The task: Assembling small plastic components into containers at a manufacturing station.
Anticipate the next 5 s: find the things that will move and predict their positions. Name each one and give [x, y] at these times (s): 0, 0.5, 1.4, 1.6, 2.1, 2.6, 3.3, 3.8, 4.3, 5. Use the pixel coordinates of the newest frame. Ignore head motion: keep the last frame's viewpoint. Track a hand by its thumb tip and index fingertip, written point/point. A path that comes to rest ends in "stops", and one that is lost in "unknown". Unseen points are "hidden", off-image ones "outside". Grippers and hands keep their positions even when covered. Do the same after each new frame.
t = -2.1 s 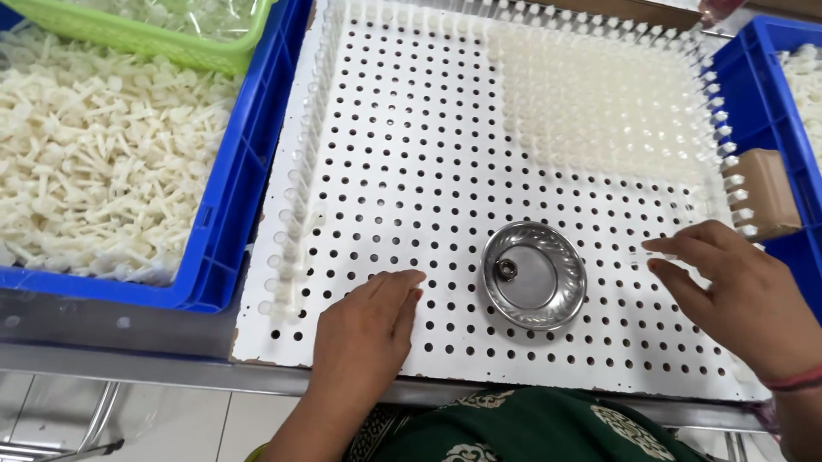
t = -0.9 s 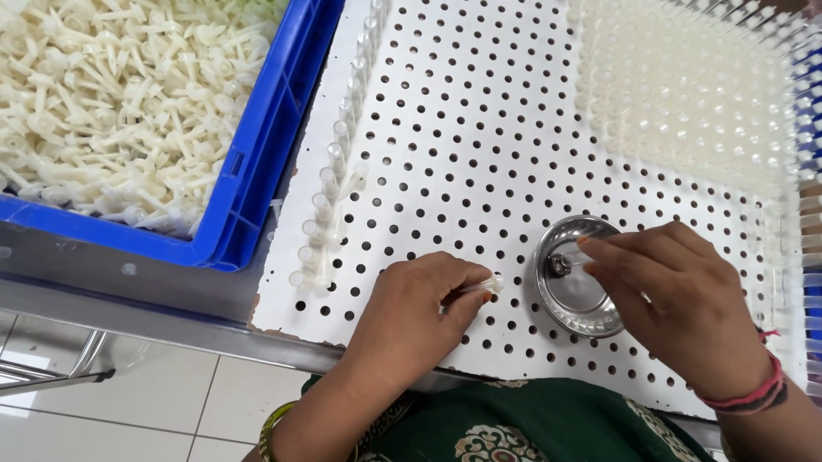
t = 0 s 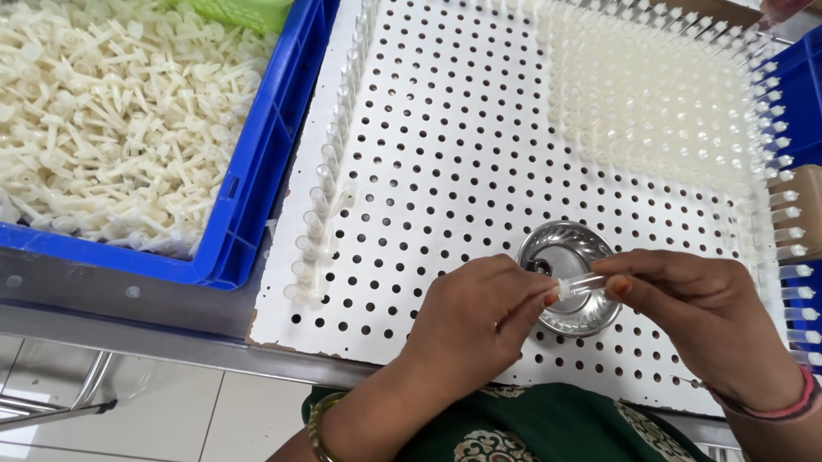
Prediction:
clear plastic tube: [591, 282] [548, 219] hidden hidden hidden hidden hidden hidden hidden hidden
clear plastic tube: hidden hidden hidden hidden [717, 227] [714, 255] [572, 262] [570, 265] [617, 284] [627, 38]
white plastic applicator cap: hidden hidden hidden hidden [464, 269] [457, 276] [479, 288] [509, 286] [590, 293] hidden
left hand: [545, 303]/[551, 287] [517, 263]/[515, 230] [361, 208]/[349, 203] [370, 211]/[359, 213] [441, 291]/[459, 256] [450, 286]/[447, 275] [470, 298]/[464, 293] [497, 291]/[501, 281] [579, 298]/[580, 288] [500, 241]/[500, 182]
right hand: [622, 286]/[603, 269] [574, 199]/[564, 197] [669, 129]/[678, 121] outside [705, 242]/[726, 228] [708, 266]/[699, 248] [595, 274]/[580, 255] [591, 278]/[582, 254] [645, 290]/[624, 270] [597, 64]/[614, 50]

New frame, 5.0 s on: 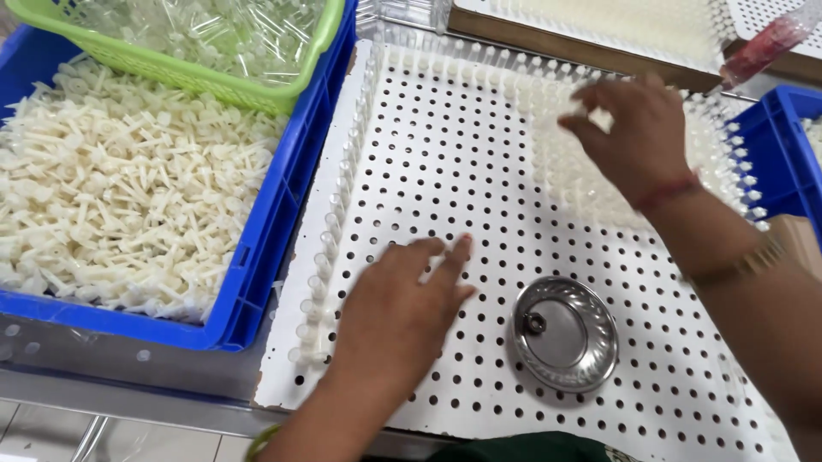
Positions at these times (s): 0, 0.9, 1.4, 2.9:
handful of white plastic caps: hidden hidden [190, 199] [424, 273]
left hand: [477, 300]/[473, 247] [234, 243]/[198, 176] [193, 218]/[183, 184] [440, 303]/[436, 257]
right hand: [560, 133]/[574, 120] [540, 111]/[556, 105] unknown

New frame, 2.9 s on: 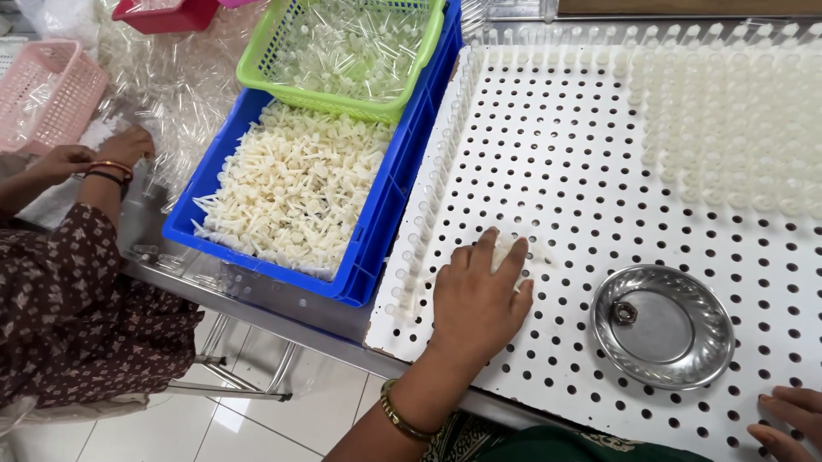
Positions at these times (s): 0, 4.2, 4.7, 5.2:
handful of white plastic caps: [509, 257] [494, 242] stops
left hand: [526, 285]/[520, 241] [389, 65]/[359, 39] [364, 45]/[351, 40] outside

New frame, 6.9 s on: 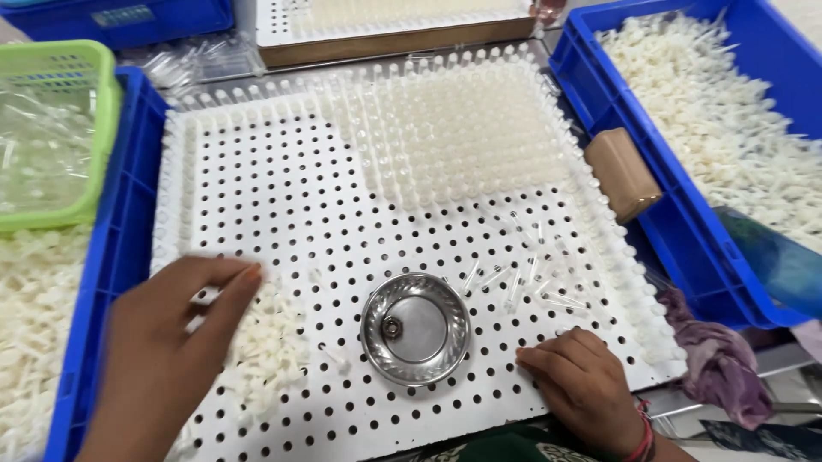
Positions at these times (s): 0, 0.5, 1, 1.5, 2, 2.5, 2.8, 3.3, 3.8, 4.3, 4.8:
clear plastic tube: hidden hidden [508, 245] [482, 302] [404, 320] [374, 333] [435, 307] [443, 316] [374, 188] hidden hidden
white plastic applicator cap: hidden hidden hidden [258, 386] [284, 412] [283, 396] [369, 371] [356, 358] hidden hidden hidden
left hand: [255, 279]/[250, 270] [191, 337]/[187, 323] [313, 305]/[317, 312] [257, 399]/[254, 382] [282, 424]/[282, 411] [278, 412]/[281, 395] [358, 390]/[370, 375] [353, 382]/[347, 359] [262, 333]/[255, 304] [303, 399]/[319, 382] [321, 386]/[331, 379]
right hand: [528, 369]/[523, 354] [524, 248]/[535, 225] [520, 261]/[528, 243] [502, 316]/[499, 290] [432, 323]/[407, 305] [397, 342]/[374, 329] [457, 302]/[441, 288] [464, 308]/[448, 301] [365, 197]/[374, 177] [462, 252]/[458, 244] [488, 264]/[475, 244]

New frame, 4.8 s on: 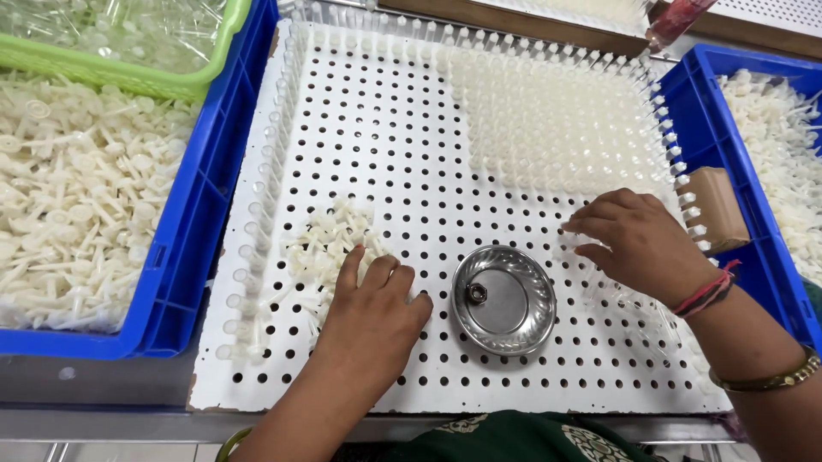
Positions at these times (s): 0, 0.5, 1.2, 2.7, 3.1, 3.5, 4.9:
clear plastic tube: hidden [525, 280] [478, 283] [528, 277] [507, 51] [455, 34] hidden
white plastic applicator cap: hidden hidden [406, 305] [499, 286] hidden hidden hidden
left hand: [399, 320]/[409, 316] [410, 320]/[417, 306] [406, 317]/[399, 310] [480, 314]/[492, 296] [389, 228]/[379, 193] [300, 194]/[301, 168] [407, 262]/[427, 234]
right hand: [574, 252]/[565, 230] [543, 290]/[544, 264] [494, 297]/[489, 274] [556, 274]/[535, 264] [494, 67]/[510, 49] [441, 53]/[457, 43] [599, 276]/[581, 252]

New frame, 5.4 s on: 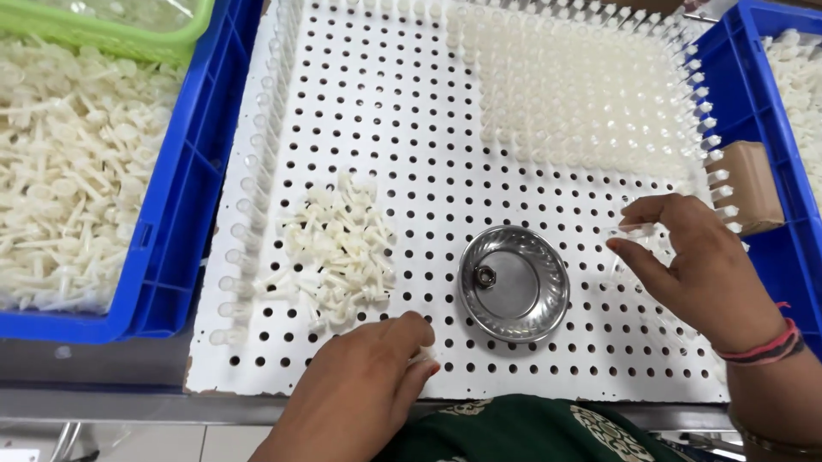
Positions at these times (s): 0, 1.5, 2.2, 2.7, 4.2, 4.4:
clear plastic tube: [629, 231] [488, 268] [555, 269] [509, 96] hidden hidden
white plastic applicator cap: [426, 355] [431, 339] [516, 288] hidden hidden hidden
clear plastic tube: hidden hidden hidden hidden [613, 260] [578, 256]
left hand: [430, 365]/[422, 339] [419, 353]/[420, 345] [503, 302]/[504, 284] [419, 218]/[412, 184] [436, 344]/[430, 336] [423, 342]/[419, 336]
right hand: [612, 246]/[625, 219] [499, 284]/[493, 258] [584, 265]/[565, 248] [502, 112]/[518, 93] [621, 269]/[621, 250] [589, 266]/[594, 242]

